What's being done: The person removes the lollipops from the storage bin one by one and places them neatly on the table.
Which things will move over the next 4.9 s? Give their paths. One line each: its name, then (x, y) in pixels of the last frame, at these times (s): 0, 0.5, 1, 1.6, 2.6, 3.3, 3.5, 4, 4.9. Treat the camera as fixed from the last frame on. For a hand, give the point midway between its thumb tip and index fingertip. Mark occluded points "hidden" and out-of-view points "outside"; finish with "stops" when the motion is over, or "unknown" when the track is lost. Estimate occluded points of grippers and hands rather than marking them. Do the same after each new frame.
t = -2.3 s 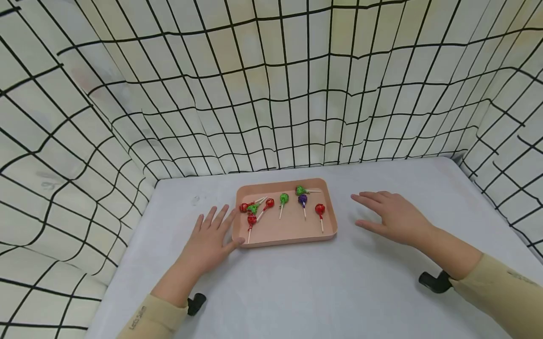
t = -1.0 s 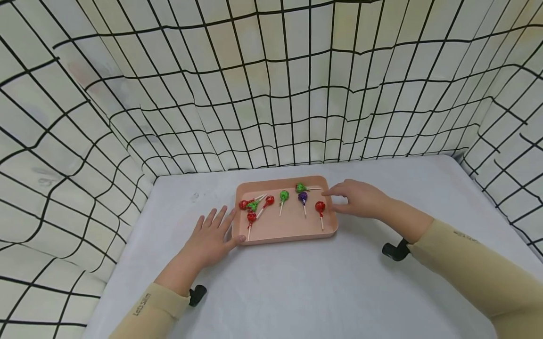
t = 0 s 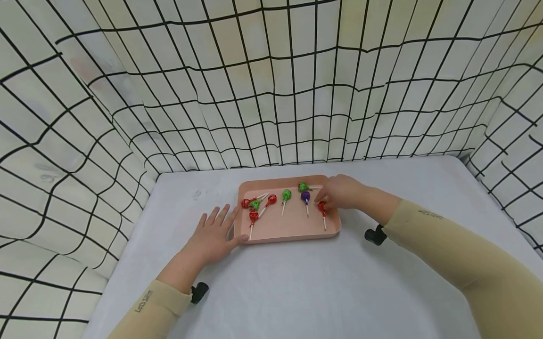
red lollipop: (322, 207) (322, 207) (321, 203) (336, 192) (348, 198) stops
right hand: (308, 206) (310, 208) (308, 202) (322, 192) (335, 198) (332, 191) (331, 191) (316, 187) (294, 194)

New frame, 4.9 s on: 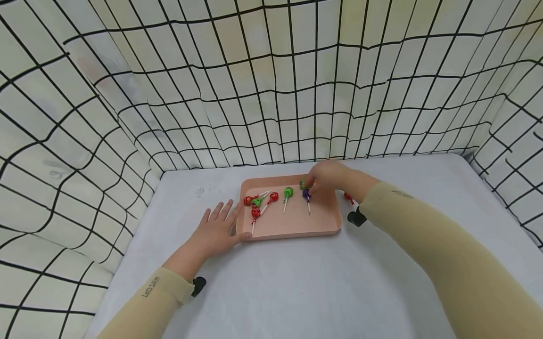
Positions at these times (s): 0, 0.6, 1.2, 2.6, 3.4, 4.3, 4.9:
purple lollipop: (306, 195) (305, 195) (303, 197) (317, 183) (359, 180) (359, 193) (360, 192)
right hand: (296, 191) (293, 196) (291, 198) (304, 184) (345, 181) (347, 193) (347, 187)

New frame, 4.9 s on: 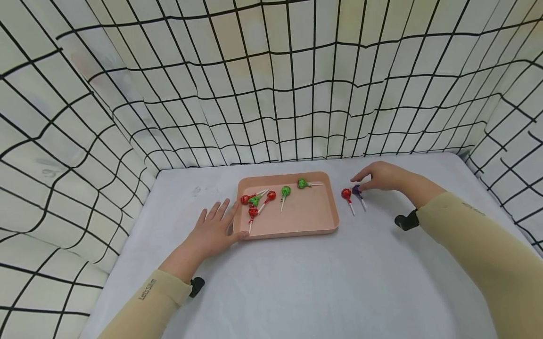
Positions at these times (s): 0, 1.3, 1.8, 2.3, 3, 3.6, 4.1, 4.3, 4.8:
green lollipop: (286, 191) (286, 191) (286, 191) (284, 191) (286, 194) (294, 187) (316, 178) (331, 176) (362, 177)
right hand: (344, 186) (291, 182) (276, 188) (274, 190) (275, 194) (283, 186) (303, 178) (320, 176) (349, 177)

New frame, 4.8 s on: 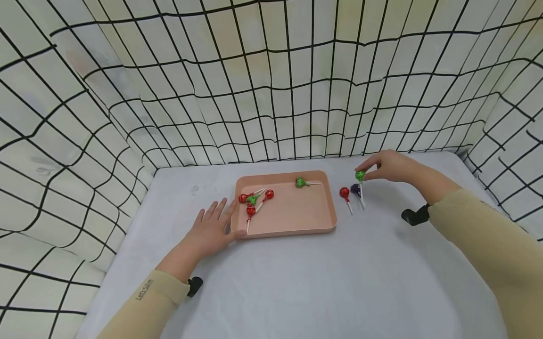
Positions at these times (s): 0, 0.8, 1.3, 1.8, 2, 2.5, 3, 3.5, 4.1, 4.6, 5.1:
green lollipop: (360, 176) (366, 187) stops
right hand: (347, 176) (354, 186) (352, 183) (351, 179) (348, 178) (323, 175) (300, 178) (293, 181) (290, 184) (291, 185) (292, 191)

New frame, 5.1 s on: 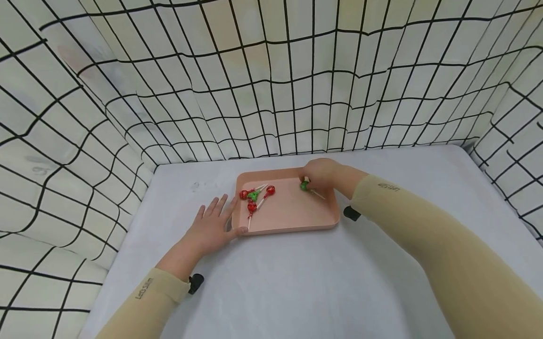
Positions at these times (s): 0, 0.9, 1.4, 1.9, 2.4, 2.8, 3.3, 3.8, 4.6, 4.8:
green lollipop: (305, 186) (306, 189) (306, 189) (308, 191) (307, 186) (312, 180) (344, 174) (382, 174) (377, 181) (378, 182)
right hand: (293, 188) (293, 185) (295, 189) (296, 192) (295, 186) (301, 179) (332, 174) (367, 173) (363, 179) (363, 173)

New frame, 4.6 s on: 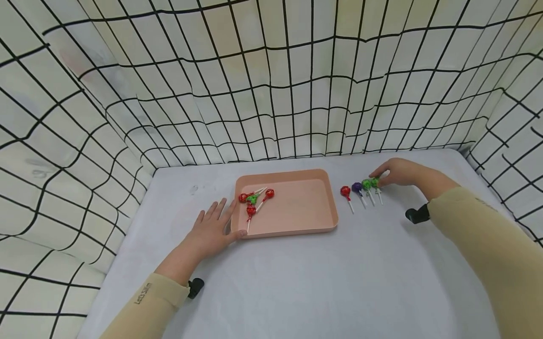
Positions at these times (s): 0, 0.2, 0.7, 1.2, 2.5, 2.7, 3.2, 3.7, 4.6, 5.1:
red lollipop: (270, 194) (270, 194) (270, 194) (270, 194) (270, 194) (270, 194) (268, 193) (277, 198) stops
right hand: (361, 182) (361, 176) (352, 172) (323, 172) (262, 192) (259, 191) (257, 195) (266, 198) (267, 194) (266, 200)

